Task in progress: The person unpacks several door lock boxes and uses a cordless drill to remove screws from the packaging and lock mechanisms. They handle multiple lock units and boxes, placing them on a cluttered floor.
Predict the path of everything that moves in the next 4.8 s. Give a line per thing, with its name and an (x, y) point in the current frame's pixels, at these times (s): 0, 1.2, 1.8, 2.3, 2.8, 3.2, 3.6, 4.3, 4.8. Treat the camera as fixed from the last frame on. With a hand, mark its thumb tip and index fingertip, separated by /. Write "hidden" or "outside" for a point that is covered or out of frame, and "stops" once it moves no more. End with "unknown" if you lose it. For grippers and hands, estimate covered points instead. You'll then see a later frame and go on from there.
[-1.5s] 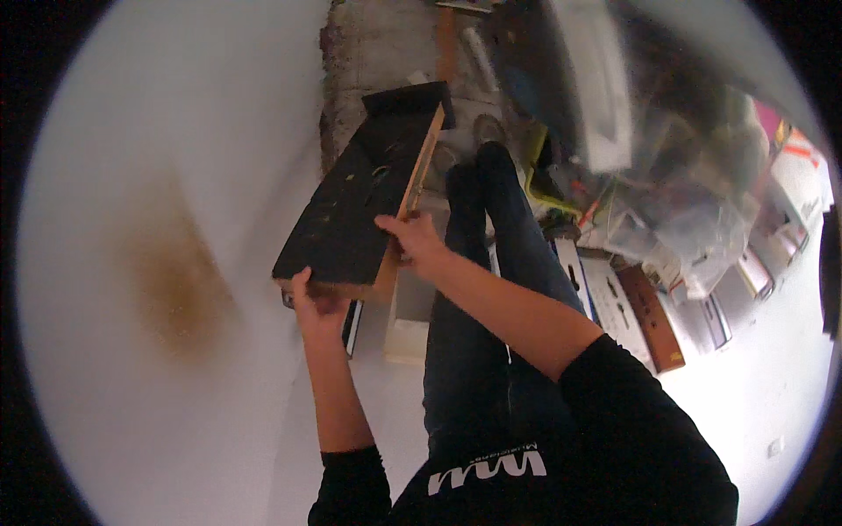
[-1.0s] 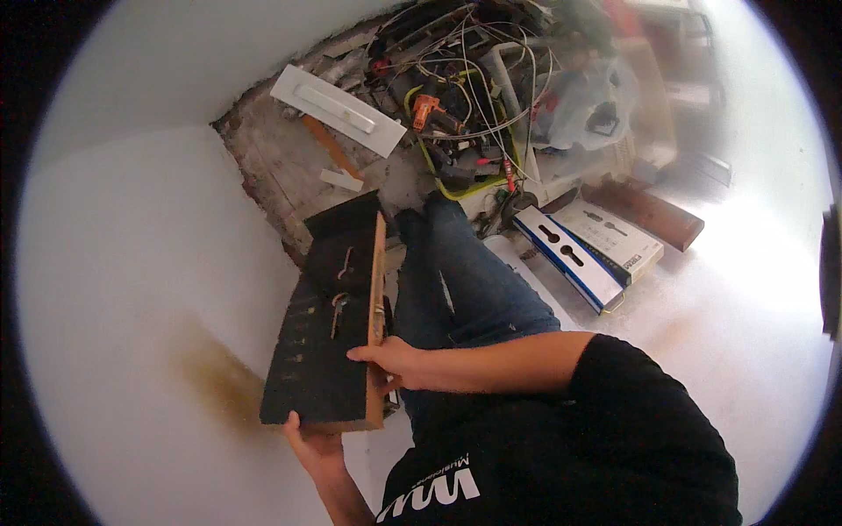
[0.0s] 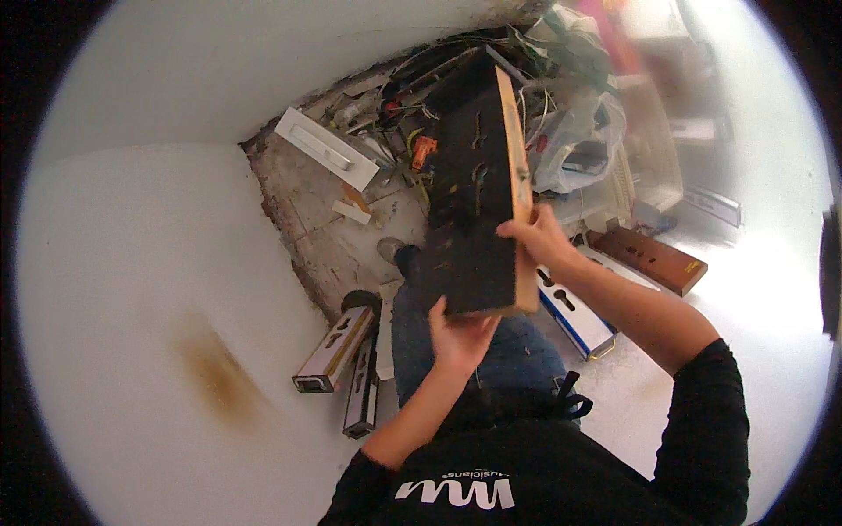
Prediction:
wooden lock display board with black face: (476, 187) (508, 180) (498, 175) (471, 173) (485, 167) (485, 160) (500, 161) (492, 185) (499, 190)
orange and black cordless drill: (422, 151) (431, 149) (428, 155) (452, 168) (467, 161) (479, 154) (520, 149) stops
left hand: (444, 296)/(468, 283) (435, 155)/(413, 146) (431, 164)/(404, 157) (438, 186)/(414, 156) (451, 171)/(429, 140) (458, 167)/(444, 136) (497, 166)/(497, 135) (516, 144)/(499, 135) (510, 136)/(498, 130)
right hand: (499, 229)/(523, 220) (534, 273)/(553, 246) (526, 267)/(545, 245) (495, 275)/(514, 251) (530, 245)/(540, 218) (531, 243)/(544, 220) (520, 252)/(539, 232) (525, 256)/(539, 231) (542, 247)/(554, 216)

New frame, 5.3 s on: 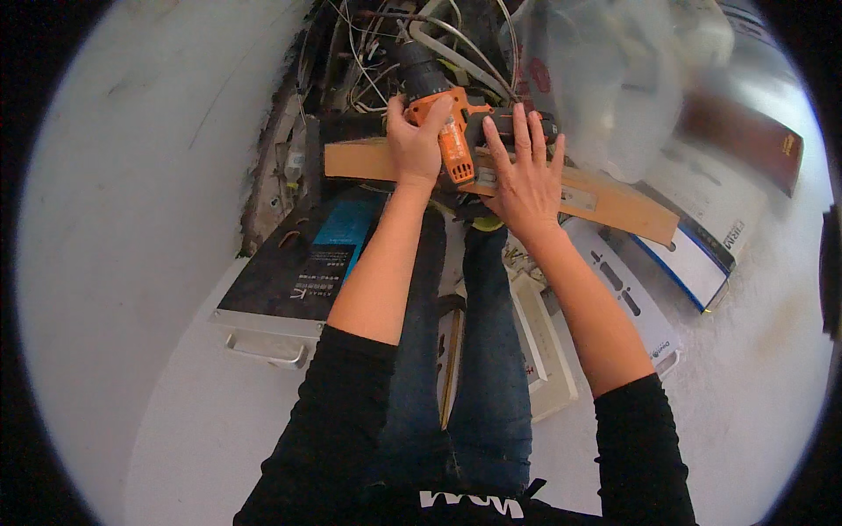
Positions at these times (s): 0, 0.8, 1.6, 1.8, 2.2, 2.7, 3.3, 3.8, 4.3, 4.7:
wooden lock display board with black face: (489, 175) (489, 175) (489, 185) (492, 186) (496, 187) (494, 184) (491, 182) (493, 161) (484, 191) (482, 187)
orange and black cordless drill: (447, 118) (449, 112) (586, 362) (579, 343) (568, 336) (572, 317) (582, 317) (630, 271) (600, 317) (585, 323)
left hand: (445, 97)/(423, 93) (417, 92)/(412, 93) (385, 132)/(385, 141) (385, 132)/(385, 140) (389, 135)/(388, 144) (392, 137)/(391, 145) (401, 142)/(396, 153) (421, 177)/(428, 136) (417, 197)/(433, 166) (415, 191)/(426, 161)
right hand: (486, 189)/(485, 121) (485, 127)/(476, 74) (537, 392)/(547, 377) (535, 366)/(537, 364) (520, 348)/(524, 348) (524, 324)/(542, 301) (566, 335)/(585, 311) (590, 313)/(598, 278) (568, 346)/(577, 322) (567, 350)/(577, 322)

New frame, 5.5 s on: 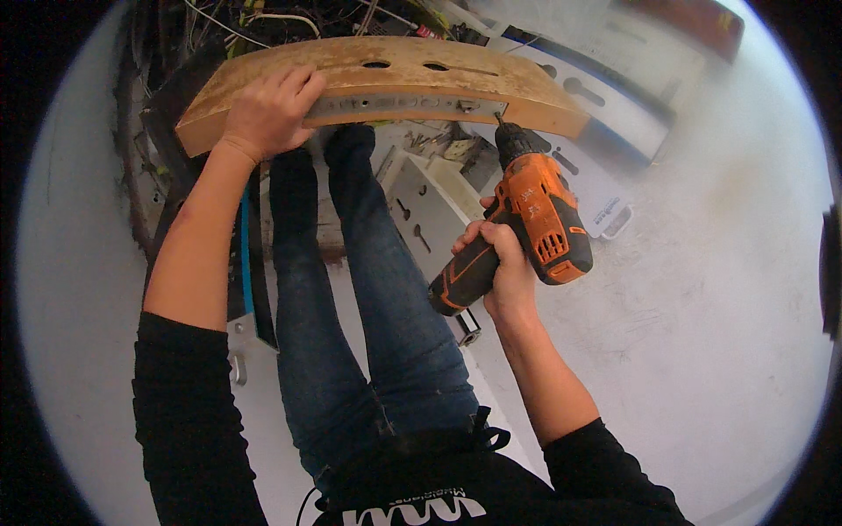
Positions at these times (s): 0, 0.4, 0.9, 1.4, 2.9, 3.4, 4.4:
orange and black cordless drill: (530, 217) (530, 225) (527, 226) (528, 233) (532, 227) (550, 215) (560, 219)
left hand: (303, 119)/(317, 75) (303, 121)/(315, 77) (297, 124)/(306, 76) (289, 117)/(295, 69) (280, 133)/(285, 87) (296, 130)/(304, 86) (300, 132)/(312, 85)
right hand: (489, 227)/(485, 204) (488, 235)/(487, 214) (485, 241)/(486, 219) (478, 248)/(483, 223) (485, 253)/(492, 215) (511, 226)/(497, 201) (517, 235)/(512, 205)

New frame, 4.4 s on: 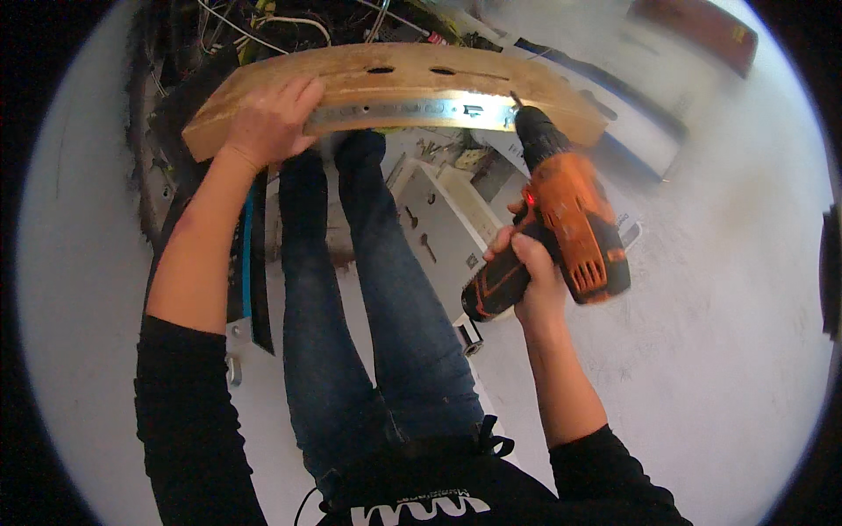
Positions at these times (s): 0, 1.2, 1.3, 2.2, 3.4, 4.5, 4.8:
wooden lock display board with black face: (391, 91) (404, 90) (403, 86) (376, 80) stops
orange and black cordless drill: (563, 221) (601, 128) (596, 134) (598, 107) (572, 130) (553, 126) (558, 132)
left hand: (305, 131)/(317, 83) (277, 114)/(295, 71) (276, 105)/(295, 63) (485, 85)/(496, 68) (190, 93)/(195, 91) (285, 35)/(300, 33) outside
right hand: (518, 236)/(514, 207) (585, 145)/(579, 135) (581, 149)/(571, 139) (586, 108)/(569, 100) (559, 132)/(547, 124) (531, 133)/(527, 125) (538, 138)/(535, 127)

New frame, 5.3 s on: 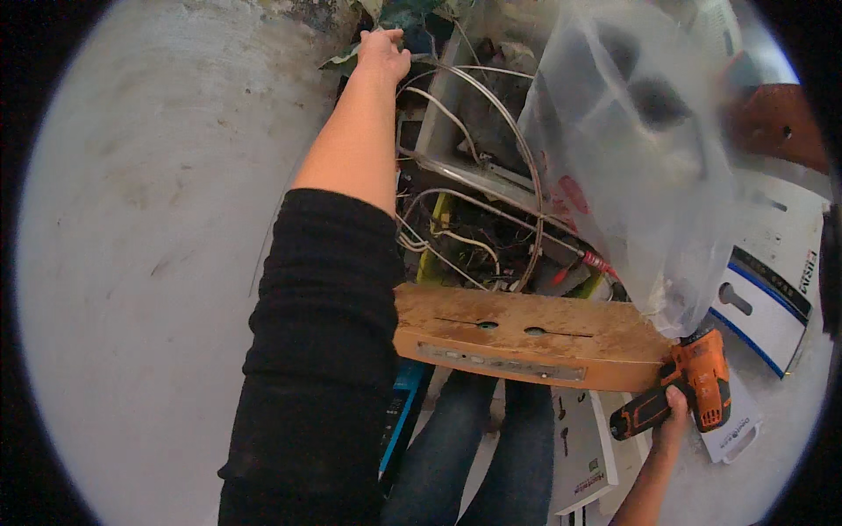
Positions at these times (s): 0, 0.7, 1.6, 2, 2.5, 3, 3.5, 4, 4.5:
wooden lock display board with black face: (516, 339) (505, 344) (510, 340) (500, 330) (534, 349) (573, 326) (557, 332) stops
orange and black cordless drill: (695, 381) (689, 353) (578, 430) (564, 398) (603, 496) (619, 457) (576, 444) (570, 440) (576, 446)
left hand: (388, 29)/(389, 30) (402, 344)/(422, 291) (433, 338)/(429, 302) (438, 335)/(441, 294) (482, 352)/(493, 330) (523, 345)/(522, 317) (517, 362)/(514, 336) (512, 363)/(511, 343) (517, 366)/(517, 346)
right hand: (672, 390)/(670, 376) (671, 358)/(670, 348) (542, 457)/(555, 439) (534, 418)/(538, 410) (564, 512)/(571, 497) (579, 478)/(589, 464) (549, 463)/(559, 458) (542, 459)/(549, 453) (554, 457)/(551, 444)

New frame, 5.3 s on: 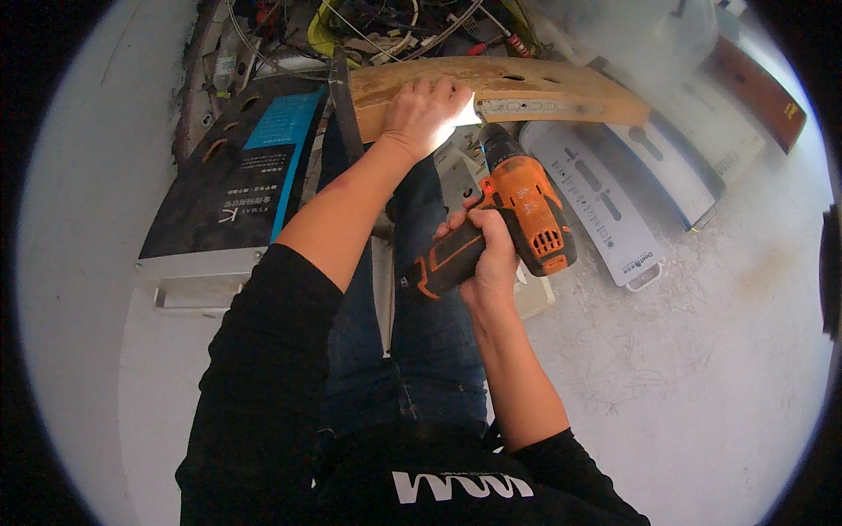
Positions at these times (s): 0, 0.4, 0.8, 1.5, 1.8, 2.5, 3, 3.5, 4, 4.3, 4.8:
orange and black cordless drill: (516, 213) (522, 219) (532, 214) (544, 210) (534, 203) (530, 201) (534, 186) (530, 188) (532, 192) (538, 197) (566, 204)
left hand: (449, 108)/(455, 92) (450, 105)/(455, 92) (471, 118)/(483, 107) (463, 87)/(461, 82) (461, 88)/(461, 81) (457, 88)/(458, 86) (456, 85)/(458, 78) (458, 97)/(463, 86) (462, 94)/(466, 83) (462, 95)/(468, 86) (467, 100)/(483, 91)
right hand: (474, 212)/(467, 202) (480, 223)/(473, 210) (497, 224)/(485, 205) (512, 225)/(497, 206) (501, 210)/(489, 194) (494, 208)/(482, 193) (495, 193)/(481, 183) (496, 185)/(485, 183) (497, 195)/(484, 192) (502, 199)/(489, 196) (535, 218)/(519, 203)

